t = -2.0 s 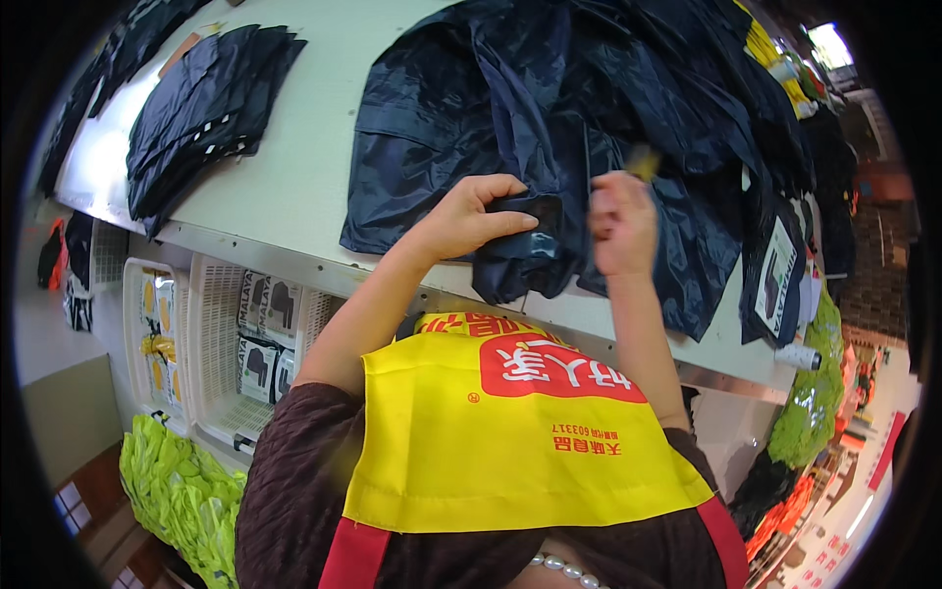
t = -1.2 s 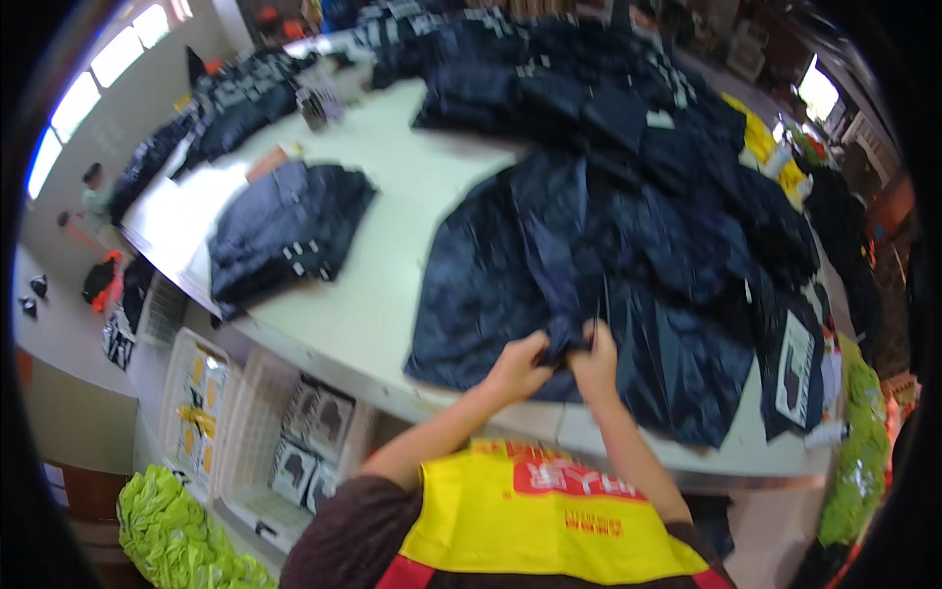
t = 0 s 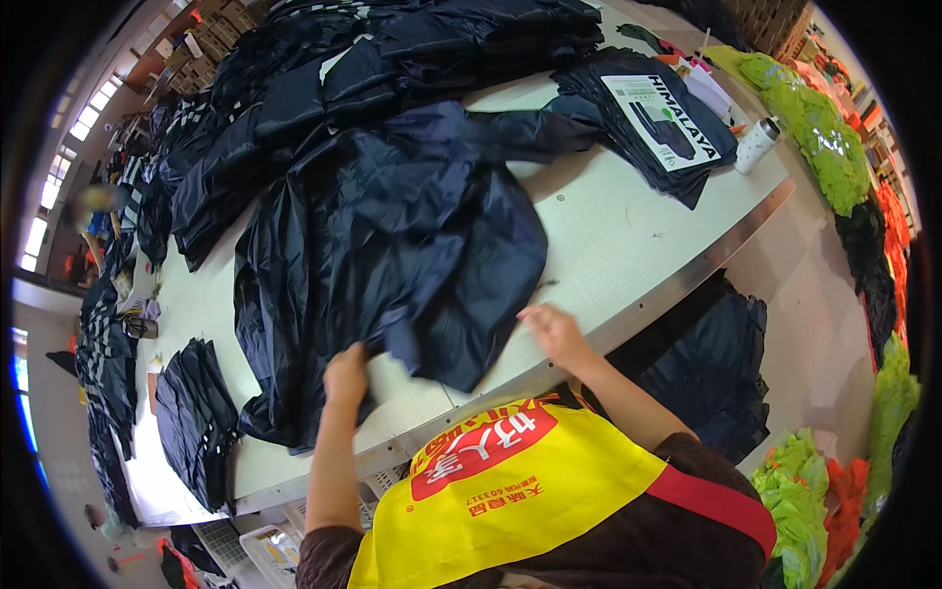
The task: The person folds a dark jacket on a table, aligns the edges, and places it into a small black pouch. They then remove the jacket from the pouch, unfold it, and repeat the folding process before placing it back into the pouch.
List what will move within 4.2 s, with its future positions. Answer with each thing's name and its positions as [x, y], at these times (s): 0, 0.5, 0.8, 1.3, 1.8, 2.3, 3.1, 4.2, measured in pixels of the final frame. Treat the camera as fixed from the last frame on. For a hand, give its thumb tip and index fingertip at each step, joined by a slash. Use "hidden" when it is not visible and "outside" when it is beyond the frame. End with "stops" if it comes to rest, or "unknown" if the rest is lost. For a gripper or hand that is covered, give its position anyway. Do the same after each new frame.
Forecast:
dark navy jacket: [397, 258] [376, 277] [346, 303] [363, 333] [355, 329] [348, 359] [340, 359] [350, 363]
small thread snips: [523, 317] [590, 137] [447, 302] [486, 308] [454, 340] [459, 369] [462, 361] [451, 403]
left hand: [361, 360]/[360, 358] [385, 354]/[379, 341] [353, 274]/[375, 269] [483, 393]/[484, 374] [394, 400]/[412, 380] [409, 381]/[424, 392] [420, 381]/[432, 387] [429, 381]/[441, 388]
right hand: [537, 313]/[532, 306] [553, 134]/[564, 138] [449, 286]/[447, 277] [515, 323]/[488, 306] [458, 353]/[455, 352] [457, 378]/[458, 376] [474, 364]/[475, 352] [466, 414]/[468, 392]

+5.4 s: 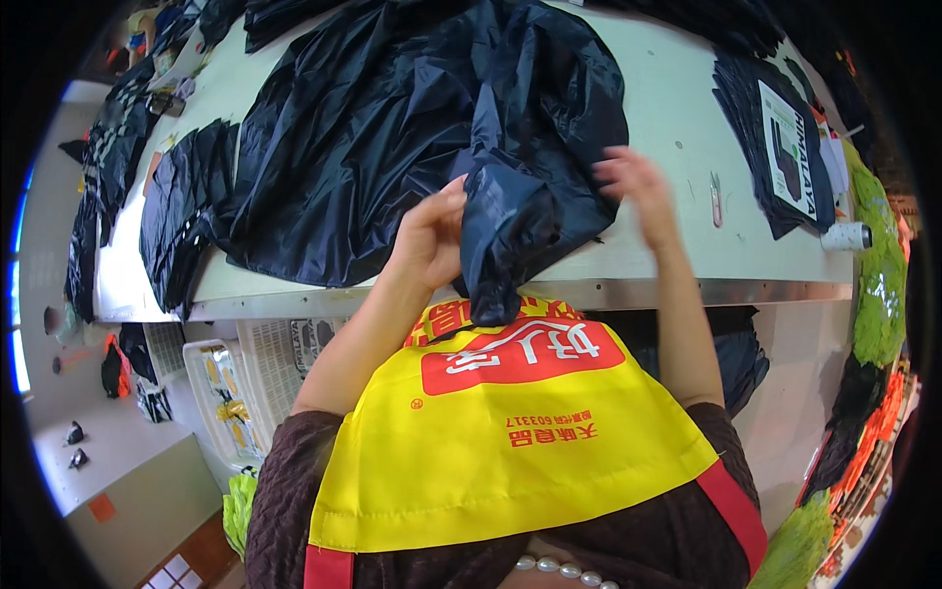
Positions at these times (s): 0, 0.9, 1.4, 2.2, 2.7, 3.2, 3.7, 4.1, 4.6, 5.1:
dark navy jacket: [427, 140] [439, 100] [429, 124] [354, 219] [262, 358] [385, 118] [454, 130] [438, 112] [429, 123] [440, 132]
left hand: [464, 200]/[488, 175] [378, 209]/[370, 201] [287, 272]/[291, 256] [462, 339]/[461, 311] [144, 443]/[159, 436] [80, 113]/[90, 103] [392, 214]/[356, 188] [386, 189]/[368, 178] [311, 141]/[312, 144] [486, 148]/[493, 160]
right hand: [620, 175]/[614, 157] [463, 212]/[455, 182] [591, 144]/[618, 113] [401, 254]/[397, 243] [471, 306]/[487, 294] unknown

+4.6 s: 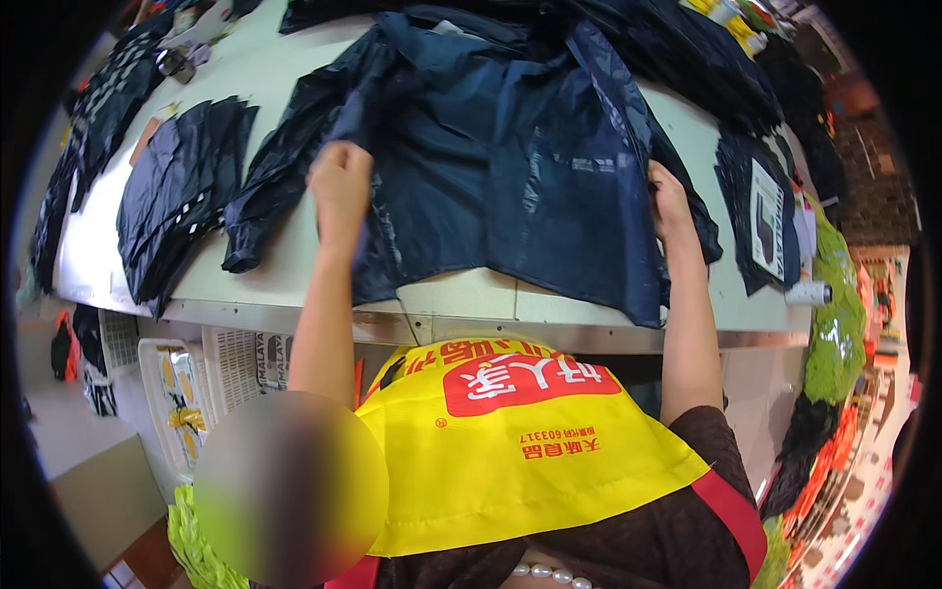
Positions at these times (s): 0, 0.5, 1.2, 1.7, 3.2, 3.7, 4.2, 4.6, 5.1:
dark navy jacket: [493, 162] [494, 171] [486, 177] [485, 178] [488, 181] [487, 170] [505, 163] [504, 170] [504, 171]
left hand: [368, 149]/[366, 153] [539, 198]/[536, 208] [561, 207]/[553, 224] [539, 179]/[536, 201] [508, 297]/[512, 284] [508, 223]/[516, 229] [527, 236]/[533, 242] [543, 242]/[548, 254] [545, 257]/[546, 267]
right hand: [638, 174]/[624, 166] [566, 206]/[558, 211] [562, 239]/[567, 238] [534, 313]/[544, 314] [532, 254]/[521, 252] [540, 258]/[528, 252] [560, 248]/[555, 246] stops

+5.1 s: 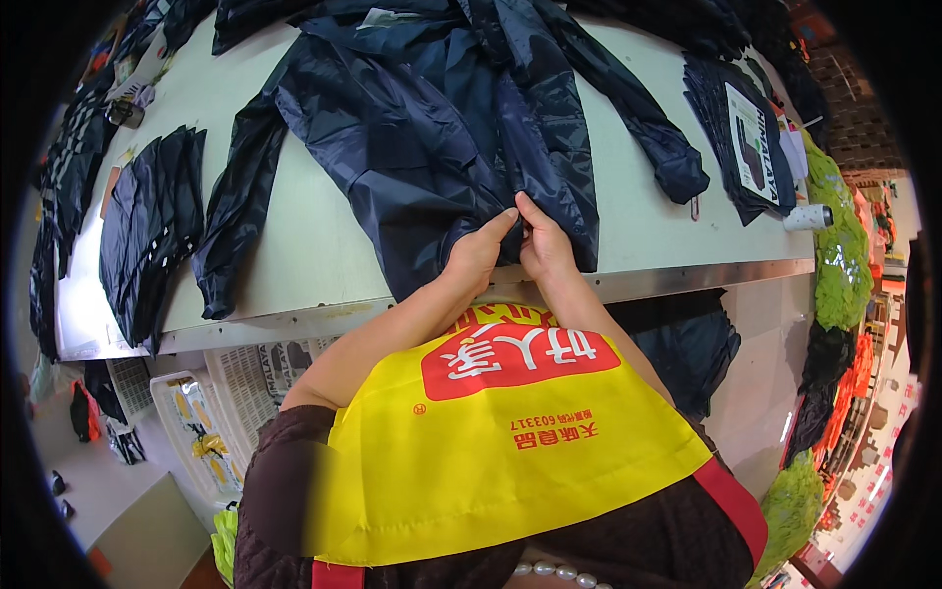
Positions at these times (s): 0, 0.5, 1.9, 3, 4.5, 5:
dark navy jacket: [449, 133] [451, 134] [394, 133] [384, 150] [341, 219] [396, 187]
left hand: [509, 212]/[514, 223] [496, 215]/[500, 223] [283, 234]/[267, 245] [235, 309]/[229, 300] [217, 222]/[220, 207] [227, 286]/[219, 283]
right hand: [522, 193]/[524, 201] [520, 249]/[521, 223] [681, 211]/[685, 207] [579, 25]/[582, 30] [345, 190]/[353, 192] [577, 86]/[585, 89]

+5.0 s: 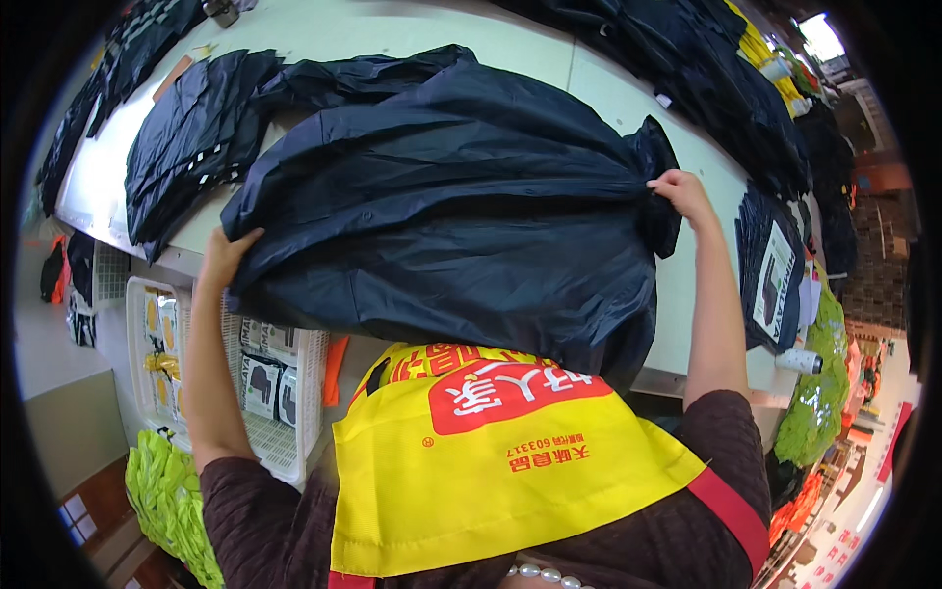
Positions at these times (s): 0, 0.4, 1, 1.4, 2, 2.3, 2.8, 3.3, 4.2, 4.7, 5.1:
dark navy jacket: [464, 214] [500, 217] [470, 198] [468, 197] [466, 204] [503, 209] [508, 196] [507, 195] [543, 207] [539, 211] [558, 220]
left hand: [258, 234]/[249, 227] [422, 188]/[412, 164] [525, 195]/[524, 190] [528, 208]/[515, 200] [497, 211]/[493, 200] [350, 252]/[350, 240] [385, 214]/[380, 208] [352, 221]/[351, 216] [342, 210]/[331, 203] [607, 316]/[606, 253] [517, 254]/[518, 229]
right hand: [652, 184]/[657, 188] [617, 193]/[614, 172] [617, 198]/[615, 191] [619, 204]/[621, 200] [525, 194]/[529, 171] [558, 195]/[560, 167] [505, 203]/[507, 197] [501, 211]/[502, 208] [661, 257]/[680, 254] [637, 295]/[614, 274] [687, 316]/[704, 304]

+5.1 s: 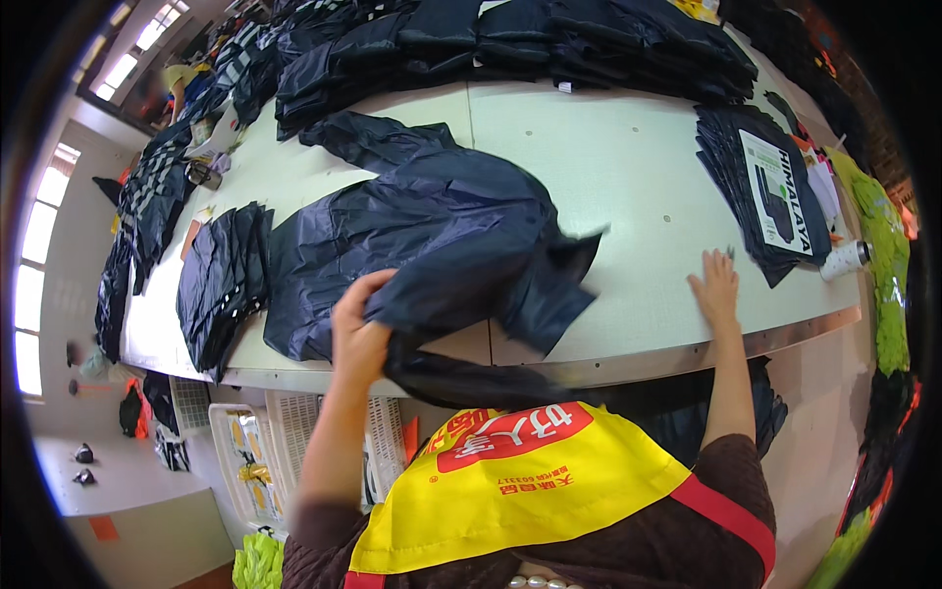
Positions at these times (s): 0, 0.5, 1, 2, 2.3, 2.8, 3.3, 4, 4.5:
dark navy jacket: [427, 258] [404, 334] [172, 231] [511, 219] [502, 224] [488, 244] [475, 236] [479, 207] [489, 211]
left hand: [399, 298]/[398, 279] [230, 419]/[222, 409] [84, 476]/[84, 486] [457, 273]/[443, 231] [387, 282]/[358, 273] [330, 310]/[324, 322] [351, 184]/[353, 191] [344, 160]/[334, 145] [363, 249]/[349, 222]
right hand: [691, 278]/[704, 256] [461, 192]/[460, 168] unknown

